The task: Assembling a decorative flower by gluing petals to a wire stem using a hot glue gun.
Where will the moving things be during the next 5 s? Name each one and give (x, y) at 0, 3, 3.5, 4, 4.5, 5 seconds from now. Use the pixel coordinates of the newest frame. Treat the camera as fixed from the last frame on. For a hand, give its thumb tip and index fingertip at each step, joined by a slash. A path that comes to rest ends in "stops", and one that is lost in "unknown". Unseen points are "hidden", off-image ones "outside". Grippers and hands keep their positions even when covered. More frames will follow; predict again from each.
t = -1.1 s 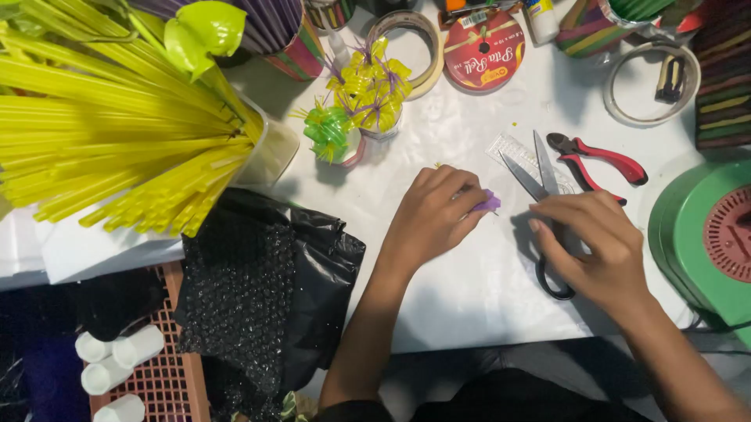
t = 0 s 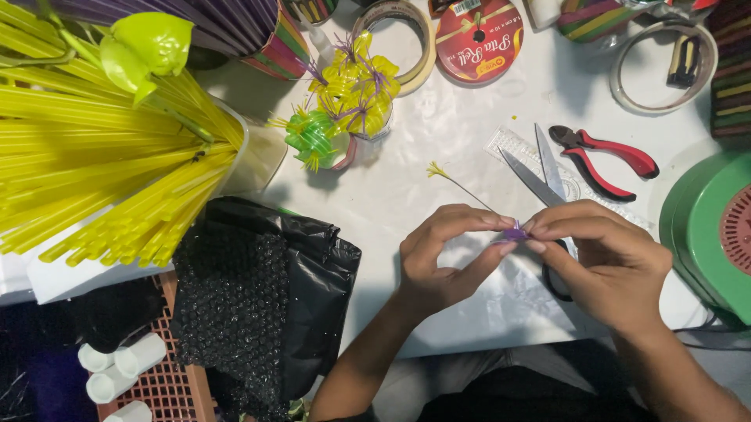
purple plastic flower: (515, 234) (567, 303) (573, 283) (567, 277) (567, 280) (573, 274)
black hot glue gun: hidden (746, 294) outside (739, 243) (717, 240) (714, 220)
left hand: (508, 243)/(491, 224) (590, 335)/(599, 285) (595, 295)/(619, 263) (577, 280)/(606, 247) (569, 273)/(609, 244) (585, 309)/(603, 293)
right hand: (531, 246)/(540, 233) (695, 301)/(678, 277) (615, 263)/(660, 283) (583, 270)/(639, 265) (582, 260)/(613, 269) (598, 260)/(642, 287)

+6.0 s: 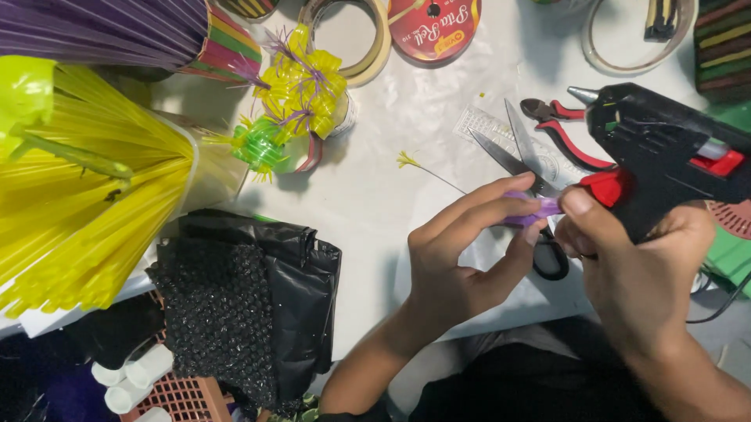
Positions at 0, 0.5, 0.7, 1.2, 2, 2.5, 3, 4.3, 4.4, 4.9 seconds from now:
purple plastic flower: (530, 210) (510, 210) (501, 211) (497, 214) stops
black hot glue gun: (663, 143) (671, 254) (644, 260) (622, 272) stops
left hand: (536, 224)/(533, 205) (516, 226)/(510, 195) (502, 230)/(502, 199) (500, 235)/(495, 203) (497, 232)/(489, 205) (497, 231)/(492, 206) stops
right hand: (572, 194)/(611, 241) (615, 263)/(598, 260) (593, 267)/(580, 276) (577, 280)/(579, 266) (568, 279)/(568, 263) (568, 276)/(573, 257) (569, 275)/(571, 266) (570, 276)/(583, 249) (571, 275)/(585, 249) (573, 273)/(583, 262)

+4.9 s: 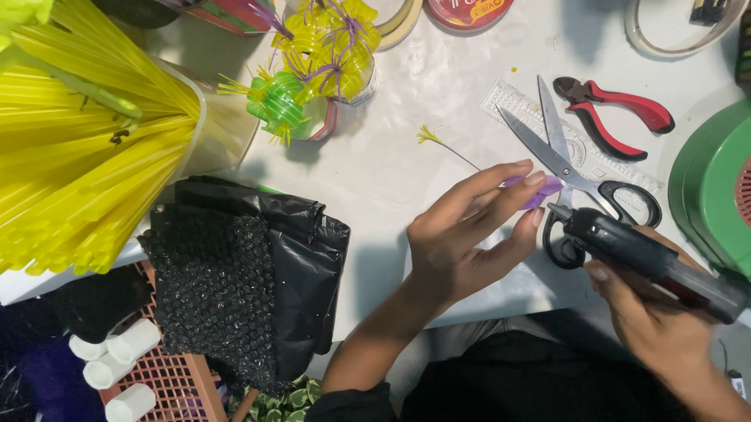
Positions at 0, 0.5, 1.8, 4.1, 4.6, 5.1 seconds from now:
purple plastic flower: (537, 190) (536, 189) (539, 192) (521, 173) (544, 203) (555, 222)
left hand: (531, 207)/(539, 186) (530, 206)/(536, 184) (533, 209)/(537, 186) (528, 190)/(518, 161) (546, 221)/(537, 187) (556, 240)/(551, 209)
right hand: (594, 261)/(604, 251) (594, 259)/(600, 255) (597, 257)/(597, 265) unknown

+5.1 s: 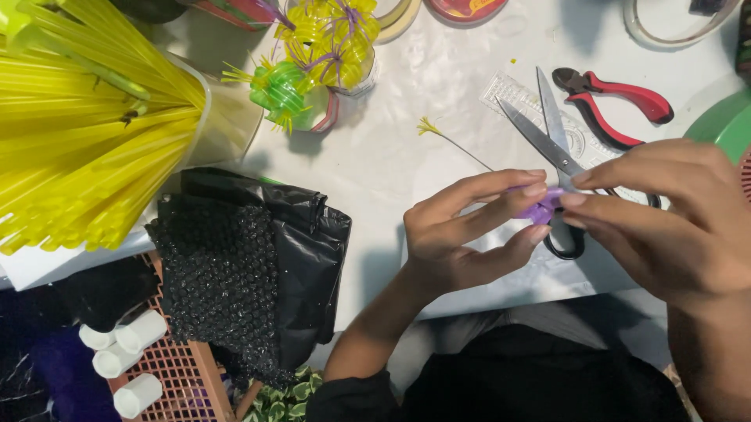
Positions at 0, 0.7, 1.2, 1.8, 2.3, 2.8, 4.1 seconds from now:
purple plastic flower: (541, 206) (540, 177) (531, 176) stops
left hand: (543, 224)/(535, 193) (536, 203)/(505, 192) (522, 196)/(525, 204) (517, 197)/(524, 203) (516, 195)/(523, 204) (519, 195)/(528, 210) (523, 199)/(528, 203)
right hand: (572, 212)/(572, 196) (576, 194)/(574, 178) (571, 189)/(566, 179) (563, 192)/(555, 184) (560, 198)/(549, 188) (566, 197)/(549, 186) (571, 198)/(553, 186)

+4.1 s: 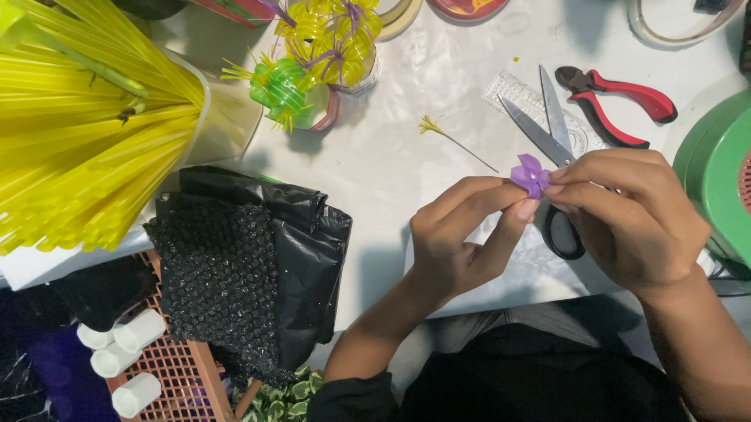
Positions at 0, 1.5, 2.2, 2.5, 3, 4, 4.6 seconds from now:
left hand: (523, 199)/(528, 203) (529, 206)/(522, 195) (530, 208)/(524, 197) (529, 208)/(524, 197) (530, 208)/(524, 198) (531, 209)/(524, 200) (533, 218)/(525, 205)
right hand: (572, 199)/(554, 187) (567, 204)/(549, 192) (565, 202)/(546, 192) (564, 205)/(545, 192) (565, 205)/(546, 193) (568, 209)/(547, 193) (559, 220)/(548, 205)

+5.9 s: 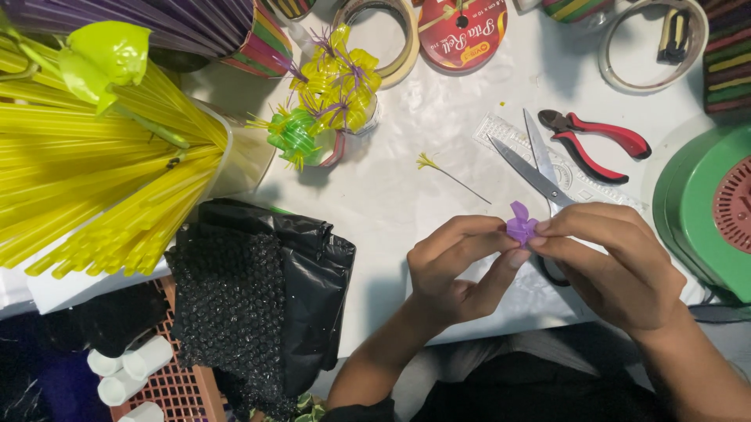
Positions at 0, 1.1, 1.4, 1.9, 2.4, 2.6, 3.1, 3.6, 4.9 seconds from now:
right hand: (546, 251)/(534, 239) (549, 257)/(535, 240) (549, 256)/(536, 241) (550, 253)/(540, 242) (552, 256)/(566, 254) (550, 260)/(571, 253) (551, 254)/(555, 250) (542, 251)/(536, 242) (545, 250)/(537, 243)

